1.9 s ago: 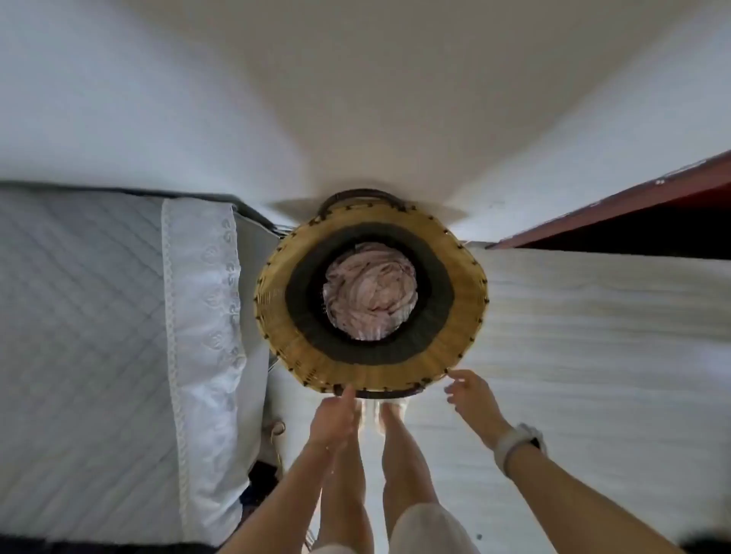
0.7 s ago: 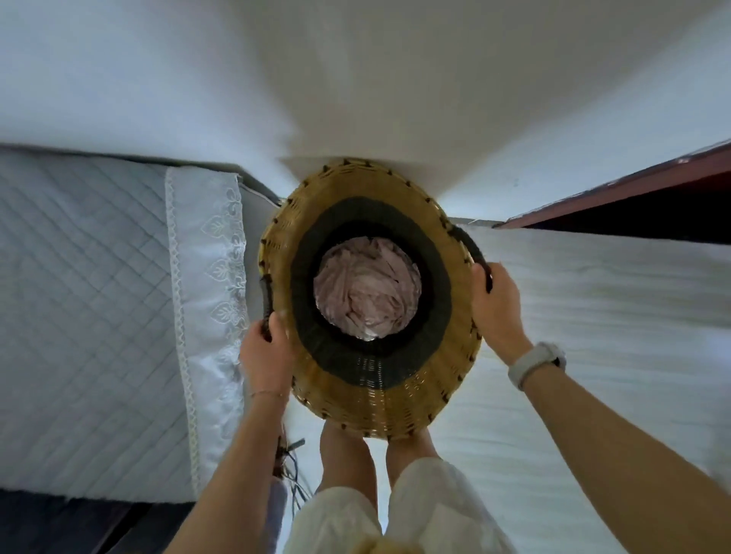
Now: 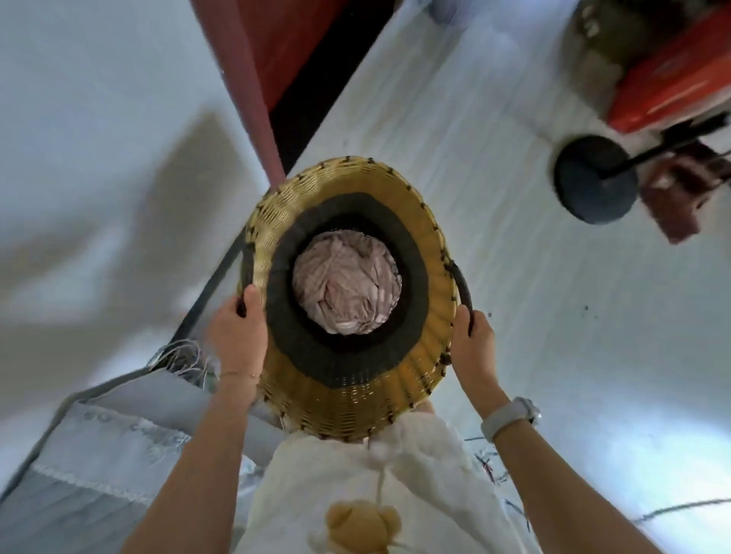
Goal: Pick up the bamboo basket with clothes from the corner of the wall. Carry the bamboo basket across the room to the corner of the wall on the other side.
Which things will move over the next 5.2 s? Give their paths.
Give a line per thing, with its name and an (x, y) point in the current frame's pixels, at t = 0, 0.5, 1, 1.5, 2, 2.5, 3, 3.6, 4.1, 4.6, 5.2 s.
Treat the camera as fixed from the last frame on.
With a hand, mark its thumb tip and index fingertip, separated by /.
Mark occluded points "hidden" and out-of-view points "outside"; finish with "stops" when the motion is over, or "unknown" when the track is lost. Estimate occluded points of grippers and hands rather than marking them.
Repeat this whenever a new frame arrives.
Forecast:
woven bamboo basket with pink clothes: (349, 295) (616, 382) outside outside outside outside outside outside outside outside outside
left hand: (243, 286)/(252, 315) (530, 291)/(504, 316) outside outside outside outside outside outside outside outside outside
right hand: (456, 301)/(446, 319) (668, 446)/(646, 458) outside outside outside outside outside outside outside outside outside

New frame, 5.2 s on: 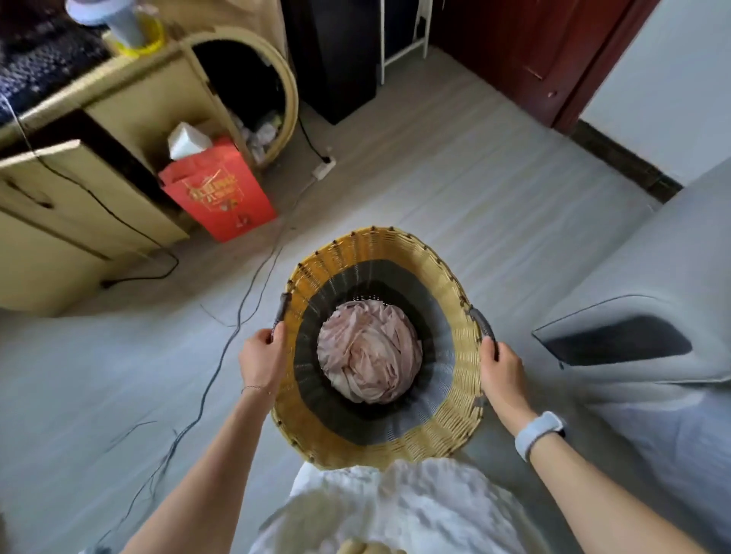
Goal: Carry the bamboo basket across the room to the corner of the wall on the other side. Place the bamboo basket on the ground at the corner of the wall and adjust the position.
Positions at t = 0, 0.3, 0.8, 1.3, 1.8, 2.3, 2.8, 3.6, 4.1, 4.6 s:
woven bamboo basket with pink clothes: (377, 350) (411, 243) (458, 112) (563, 71) (659, 34) (692, 34) (680, 89) (651, 115) (653, 96) (642, 104)
left hand: (283, 317)/(287, 341) (321, 223)/(326, 245) (393, 87)/(393, 105) (517, 38)/(511, 53) (617, 0)/(611, 13) (662, 4)/(654, 14) (642, 62)/(635, 75) (642, 78)/(641, 81) (617, 72)/(617, 63) (673, 80)/(678, 78)
right hand: (488, 332)/(482, 354) (508, 237)/(501, 256) (544, 121)/(534, 137) (640, 99)/(626, 107) outside/(710, 79) outside outside/(724, 118) (711, 109)/(710, 112) (684, 92)/(688, 90) (699, 134)/(695, 143)

